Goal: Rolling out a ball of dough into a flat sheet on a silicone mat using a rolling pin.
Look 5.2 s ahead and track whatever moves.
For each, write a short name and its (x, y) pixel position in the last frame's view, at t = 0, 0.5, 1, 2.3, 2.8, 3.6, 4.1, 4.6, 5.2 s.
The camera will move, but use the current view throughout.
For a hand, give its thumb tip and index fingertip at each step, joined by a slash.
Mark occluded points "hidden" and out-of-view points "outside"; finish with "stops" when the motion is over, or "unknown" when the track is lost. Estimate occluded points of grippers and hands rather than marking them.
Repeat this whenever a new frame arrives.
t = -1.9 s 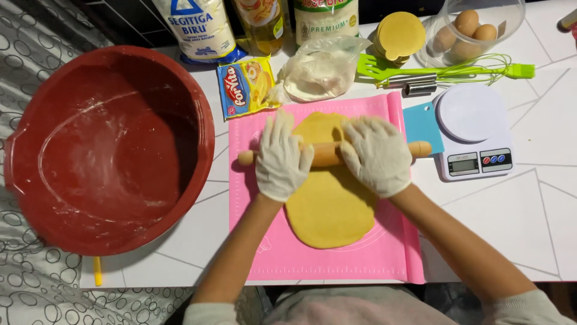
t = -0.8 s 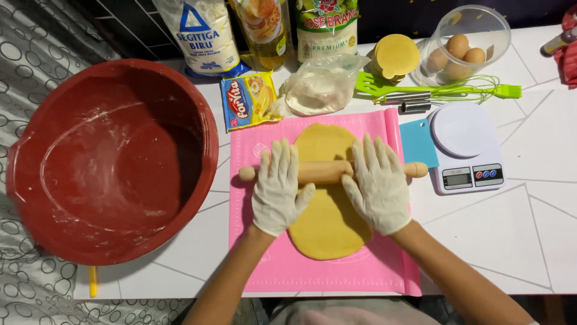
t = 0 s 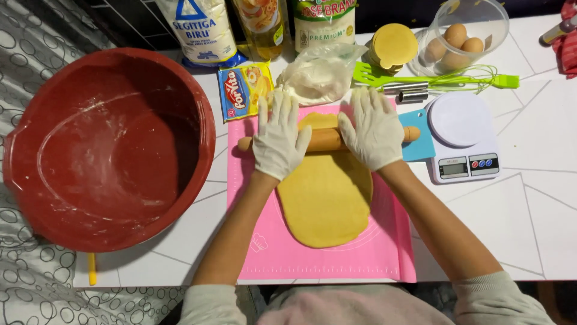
wooden rolling pin: (329, 140) (330, 156) (335, 217) (334, 226) (333, 190) (331, 186) (333, 204) (333, 175) (334, 190)
left hand: (310, 129)/(292, 96) (303, 119)/(286, 92) (311, 242)/(295, 204) (320, 229)/(297, 194) (314, 158)/(295, 139) (319, 162)/(296, 127) (317, 208)/(303, 195) (317, 163)/(300, 127) (319, 201)/(306, 165)
right hand: (339, 117)/(356, 89) (341, 112)/(350, 100) (359, 236)/(362, 202) (348, 226)/(351, 190) (350, 150)/(353, 139) (348, 158)/(349, 133) (345, 198)/(347, 184) (343, 155)/(347, 122) (349, 188)/(355, 159)

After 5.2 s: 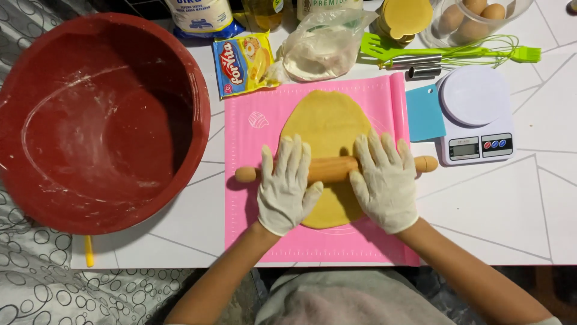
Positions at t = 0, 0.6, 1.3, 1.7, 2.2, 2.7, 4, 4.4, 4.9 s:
wooden rolling pin: (336, 169) (335, 111) (332, 142) (330, 102) (332, 133) (332, 108) (334, 199) (334, 224) (331, 180)
left hand: (321, 181)/(307, 142) (314, 55)/(292, 19) (306, 157)/(309, 128) (312, 63)/(287, 28) (310, 138)/(296, 103) (313, 82)/(290, 50) (314, 210)/(298, 180) (308, 246)/(296, 222) (305, 148)/(291, 116)
right hand: (352, 168)/(359, 136) (363, 47)/(367, 57) (354, 151)/(350, 118) (349, 61)/(359, 37) (348, 134)/(360, 99) (343, 74)/(364, 49) (356, 202)/(363, 174) (370, 244)/(370, 219) (347, 141)/(359, 117)

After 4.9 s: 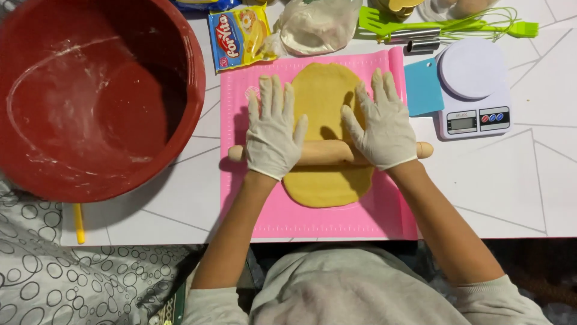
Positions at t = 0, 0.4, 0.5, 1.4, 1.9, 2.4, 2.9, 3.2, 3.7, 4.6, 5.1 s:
wooden rolling pin: (330, 153) (333, 181) (333, 192) (331, 119) (328, 118) (330, 157) (332, 196) (333, 199) (435, 141) (567, 120) (567, 120)
left hand: (304, 119)/(290, 86) (307, 183)/(296, 153) (307, 203)/(297, 172) (302, 134)/(303, 102) (311, 90)/(293, 58) (316, 158)/(298, 122) (336, 243)/(301, 193) (303, 210)/(291, 179) (312, 190)/(296, 156) (278, 163)/(269, 143) (275, 140)/(269, 131)
right hand: (347, 112)/(359, 89) (346, 177)/(356, 143) (348, 196)/(360, 162) (354, 127)/(356, 107) (326, 86)/(339, 56) (333, 156)/(346, 119) (339, 229)/(348, 195) (349, 211)/(355, 174) (447, 185)/(474, 148) (472, 109)/(477, 101) (328, 84)/(337, 74)

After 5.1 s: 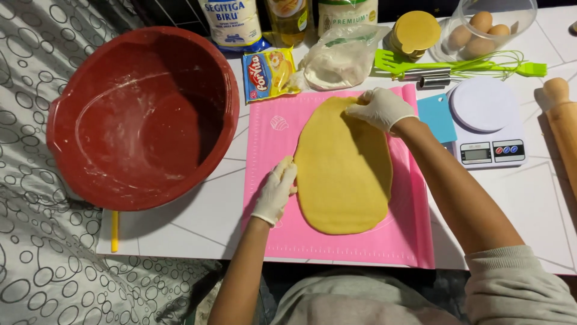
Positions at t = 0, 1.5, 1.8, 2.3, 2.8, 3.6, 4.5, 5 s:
yellow dough sheet: (343, 166) (339, 171) (339, 171) (344, 176) (350, 176) (353, 171) (360, 150) (335, 166)
left hand: (295, 164)/(290, 156) (294, 127)/(304, 112) (297, 146)/(295, 143) (317, 175)/(312, 161) (331, 191)/(320, 183) (332, 214)/(335, 185) (343, 182)/(339, 171) (291, 145)/(293, 140)
right hand: (345, 115)/(354, 107) (345, 142)/(336, 133) (346, 145)/(335, 134) (367, 149)/(353, 137) (381, 155)/(369, 141) (383, 133)/(373, 127) (395, 106)/(392, 97) (386, 161)/(392, 153)

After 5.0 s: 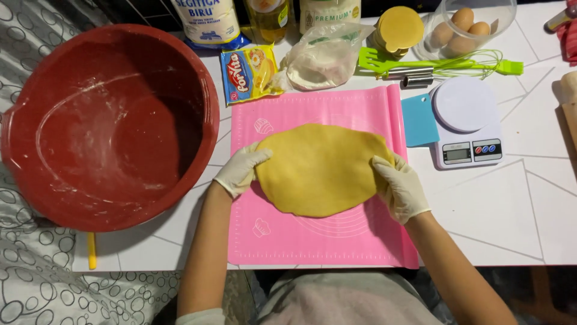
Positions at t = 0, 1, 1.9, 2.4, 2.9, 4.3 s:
wooden rolling pin: (572, 122) (572, 122) (572, 122) (550, 118) (519, 112) (328, 183)
left hand: (277, 148)/(279, 143) (280, 153)/(279, 132) (282, 165)/(279, 143) (259, 162)/(264, 145) (249, 167)/(253, 147) (290, 184)/(286, 161)
right hand: (373, 161)/(379, 152) (366, 139)/(366, 129) (537, 138)/(559, 133) unknown

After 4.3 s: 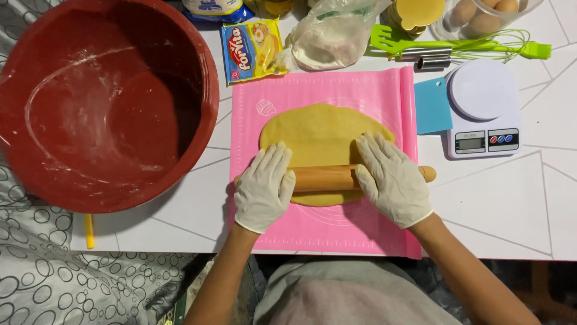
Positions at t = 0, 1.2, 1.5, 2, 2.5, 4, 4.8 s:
wooden rolling pin: (334, 178) (328, 146) (334, 176) (330, 131) (334, 150) (328, 121) (327, 160)
left hand: (293, 175)/(290, 150) (302, 116)/(279, 81) (313, 182)/(299, 159) (307, 104)/(289, 72) (313, 149)/(303, 133) (299, 110)/(283, 81) (299, 197)/(285, 160)
right hand: (357, 171)/(358, 141) (347, 109)/(348, 82) (349, 175)/(347, 150) (335, 106)/(341, 82) (338, 148)/(339, 122) (333, 115)/(336, 80) (344, 194)/(342, 159)

